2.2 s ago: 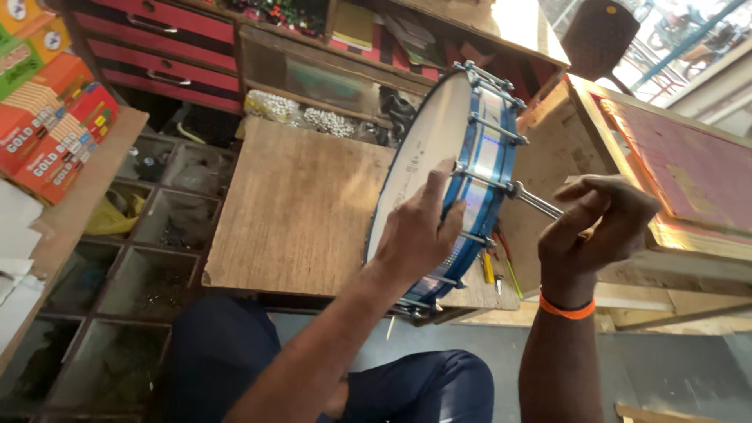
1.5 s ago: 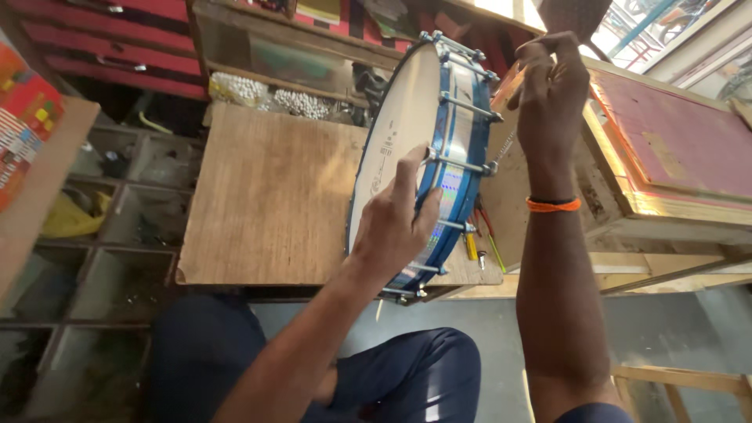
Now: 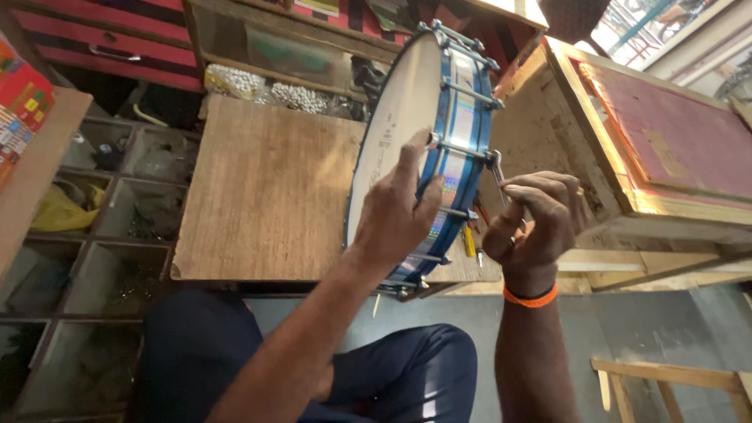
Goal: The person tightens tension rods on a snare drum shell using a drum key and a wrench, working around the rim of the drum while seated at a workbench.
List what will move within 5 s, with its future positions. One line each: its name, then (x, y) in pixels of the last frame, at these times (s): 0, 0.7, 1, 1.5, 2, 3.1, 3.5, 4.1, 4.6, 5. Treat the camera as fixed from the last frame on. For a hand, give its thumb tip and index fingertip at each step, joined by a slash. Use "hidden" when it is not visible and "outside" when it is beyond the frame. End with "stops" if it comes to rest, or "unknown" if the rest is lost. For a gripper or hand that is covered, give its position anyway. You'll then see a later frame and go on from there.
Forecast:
blue snare drum: (423, 159) (428, 168) (432, 173) (424, 175) (439, 194) (441, 179) (440, 178) (446, 171) (444, 173) (444, 167)
silver open-ended wrench: (505, 190) (526, 126) (542, 139) (439, 302) (460, 300) (461, 281) (458, 282) (547, 226) (522, 220) (488, 219)
small metal drum key: (431, 140) (435, 151) (437, 160) (434, 152) (451, 107) (437, 150) (434, 156) (429, 156) (428, 159) (421, 152)
left hand: (437, 179)/(425, 126) (445, 191)/(428, 141) (448, 199)/(431, 155) (441, 190)/(426, 148) (448, 120)/(443, 102) (419, 171)/(424, 156) (418, 175)/(427, 160) (436, 183)/(423, 154) (435, 187)/(421, 160) (430, 185)/(413, 165)
right hand: (523, 191)/(524, 189) (561, 38)/(533, 60) (560, 96)/(551, 94) (443, 273)/(434, 272) (454, 254)/(445, 252) (451, 240)/(446, 245) (446, 243)/(442, 242) (563, 215)/(579, 204) (523, 222)/(532, 227) (450, 265)/(470, 260)

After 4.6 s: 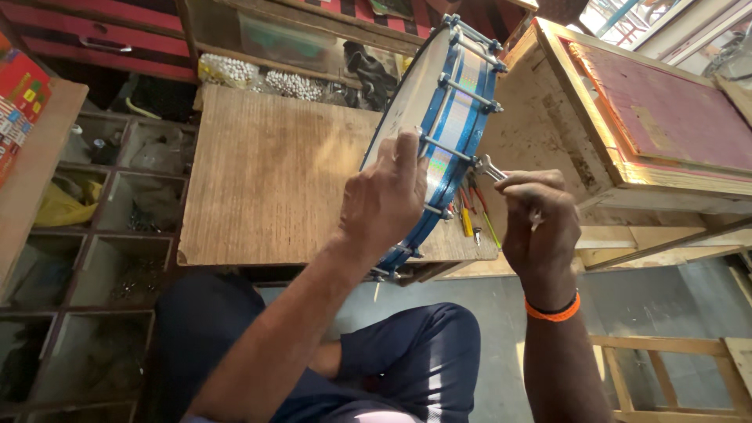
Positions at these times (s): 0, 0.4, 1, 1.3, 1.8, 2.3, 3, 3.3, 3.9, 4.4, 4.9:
blue snare drum: (435, 147) (435, 142) (436, 136) (429, 147) (428, 138) (433, 131) (429, 134) (430, 142) (432, 143) (431, 154) (420, 155)
silver open-ended wrench: (508, 186) (477, 189) (500, 124) (550, 107) (523, 166) (483, 176) (506, 117) (515, 108) (405, 296) (397, 298) (408, 298)
small metal drum key: (419, 134) (412, 128) (412, 135) (417, 121) (418, 118) (421, 116) (420, 117) (417, 111) (431, 91) (431, 94) (404, 132)
left hand: (426, 160)/(412, 135) (422, 159)/(406, 141) (424, 168)/(411, 136) (428, 151)/(409, 132) (427, 147)/(408, 129) (430, 147)/(412, 127) (428, 149)/(414, 112) (427, 141)/(409, 119) (443, 122)/(419, 96) (444, 124)/(418, 98) (396, 143)/(403, 128)
right hand: (508, 188)/(517, 192) (442, 233)/(461, 227) (541, 57)/(518, 84) (616, 51)/(587, 81) (547, 188)/(538, 184) (466, 213)/(471, 216) (554, 60)/(532, 80) (569, 59)/(548, 80) (407, 264)/(404, 251) (400, 262)/(395, 252) (410, 262)/(404, 261)

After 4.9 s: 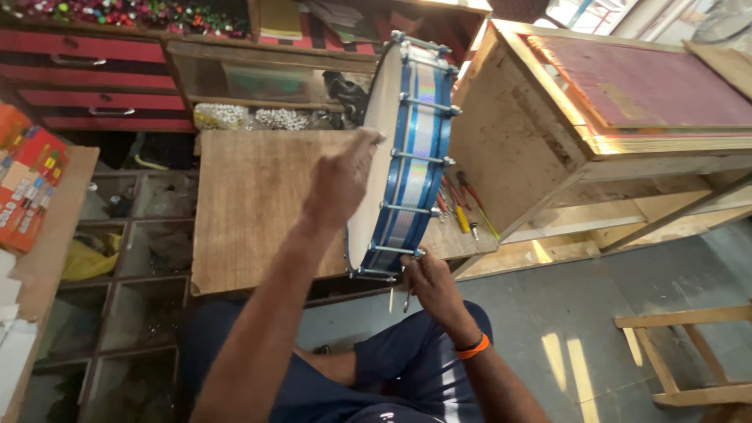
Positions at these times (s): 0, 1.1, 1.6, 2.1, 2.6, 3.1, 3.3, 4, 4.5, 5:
blue snare drum: (402, 159) (404, 150) (402, 147) (402, 148) (403, 143) (394, 146) (399, 149) (399, 141) stops
silver open-ended wrench: (409, 289) (449, 253) (473, 174) (452, 179) (465, 143) (483, 103) (509, 140) (458, 168) (450, 167) (464, 122)
small metal drum key: (380, 137) (389, 149) (386, 149) (387, 151) (391, 149) (384, 135) (391, 137) (389, 131) (388, 134) (388, 138)
left hand: (374, 148)/(378, 134) (402, 169)/(385, 152) (402, 167)/(383, 155) (400, 170)/(382, 149) (402, 171)/(384, 146) (400, 156)/(382, 138) (407, 160)/(390, 139) (403, 153)/(385, 133) (401, 158)/(382, 138) (402, 161)/(385, 136)
right hand: (405, 255)/(401, 256) (466, 222)/(454, 218) (492, 179)/(493, 179) (455, 202)/(460, 195) (481, 114)/(473, 128) (530, 47)/(512, 74) (568, 136)/(553, 144) (457, 192)/(454, 196) (448, 179)/(448, 183) (479, 88)/(477, 92)

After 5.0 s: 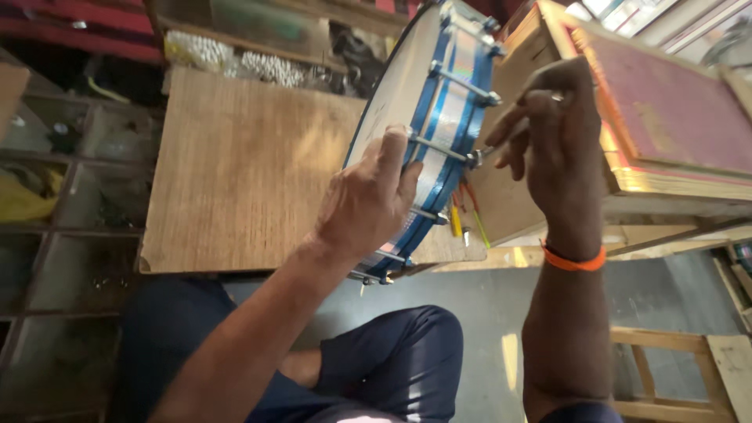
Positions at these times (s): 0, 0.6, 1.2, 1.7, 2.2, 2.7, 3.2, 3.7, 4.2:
blue snare drum: (423, 139) (420, 166) (416, 147) (419, 149) (424, 147) (428, 145) (418, 150) (412, 151) (412, 147)
silver open-ended wrench: (510, 132) (417, 322) (406, 296) (406, 296) (408, 295) (403, 301) (506, 241) (477, 235) (466, 222)
small metal drum key: (408, 134) (403, 131) (383, 126) (394, 157) (396, 155) (396, 168) (391, 178) stops
left hand: (420, 165)/(405, 131) (418, 154)/(397, 124) (370, 144)/(381, 126) (383, 166)/(390, 151) (385, 166)/(390, 145) (414, 190)/(393, 171) (406, 199)/(386, 173) (404, 201)/(384, 175) (399, 205)/(382, 165)
right hand: (542, 92)/(534, 96) (423, 291)/(414, 263) (402, 262)/(403, 263) (405, 261)/(395, 257) (405, 258)/(397, 255) (399, 266)/(400, 274) (532, 248)/(538, 250) (474, 254)/(477, 260) (455, 277)/(468, 241)

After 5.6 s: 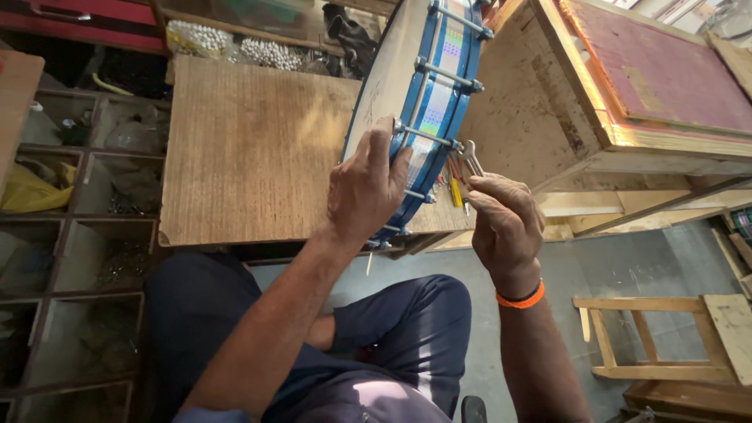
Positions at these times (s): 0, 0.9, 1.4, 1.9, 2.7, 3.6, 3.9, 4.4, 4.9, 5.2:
blue snare drum: (414, 115) (417, 115) (419, 112) (419, 121) (420, 118) (419, 117) (427, 119) (439, 119) (431, 120) (435, 130)
silver open-ended wrench: (479, 174) (464, 185) (495, 134) (534, 125) (478, 175) (494, 150) (495, 100) (530, 93) (432, 314) (401, 303)
left hand: (409, 151)/(392, 123) (414, 154)/(398, 116) (415, 159)/(402, 115) (411, 153)/(394, 117) (412, 151)/(396, 115) (411, 155)/(398, 111) (401, 168)/(390, 139) (410, 163)/(397, 133) (407, 159)/(390, 129) (414, 155)/(401, 121)
right hand: (478, 192)/(478, 196) (427, 224)/(432, 214) (525, 100)/(517, 104) (579, 84)/(584, 86) (466, 206)/(473, 205) (519, 148)/(518, 143) (492, 113)/(500, 83) (532, 90)/(526, 78) (443, 268)/(438, 282) (406, 285)/(400, 292)

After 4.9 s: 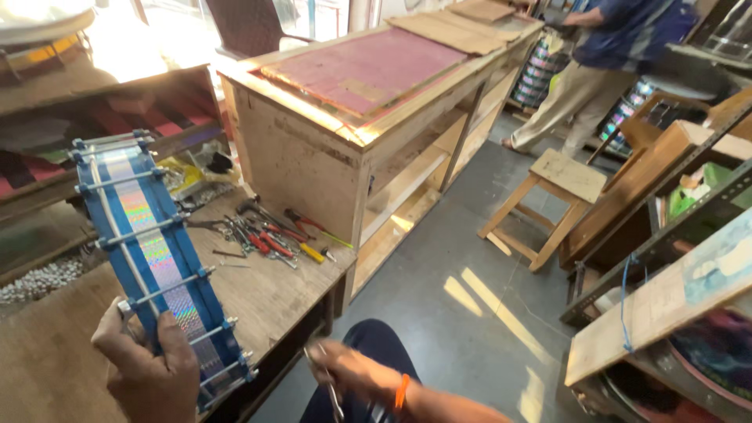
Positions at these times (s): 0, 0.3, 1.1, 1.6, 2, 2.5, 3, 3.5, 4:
blue snare drum: (159, 268) (161, 278) (158, 304) (166, 290) (171, 291) (154, 317) (125, 308) (144, 283) (128, 292)
silver open-ended wrench: (331, 394) (319, 397) (348, 422) outside outside outside (285, 360) (253, 377) (249, 377)
small metal drum key: (125, 307) (119, 301) (108, 295) (118, 291) (119, 296) (78, 284) (48, 248) (41, 259) (68, 274)
left hand: (165, 315)/(120, 309) (161, 311)/(114, 301) (150, 300)/(98, 285) (155, 300)/(112, 290) (159, 302)/(121, 291) (116, 296)/(63, 290) (84, 261)/(41, 249) (39, 275)/(36, 253) (61, 296)/(56, 272)
right hand: (310, 347)/(317, 362) (311, 378)/(312, 388) (333, 404)/(331, 409) (334, 415)/outside outside (315, 409)/(321, 419) (266, 330)/(255, 335) (229, 347)/(215, 340) (226, 342)/(212, 334)

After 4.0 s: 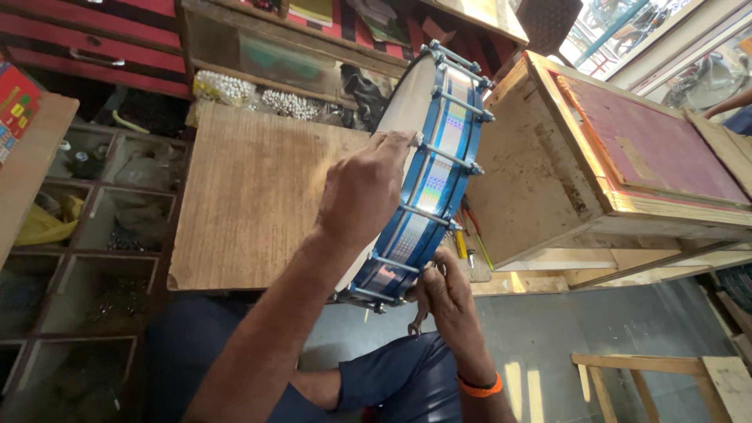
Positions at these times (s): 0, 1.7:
blue snare drum: (417, 179) (440, 175)
left hand: (401, 150)/(408, 131) (434, 154)/(420, 126)

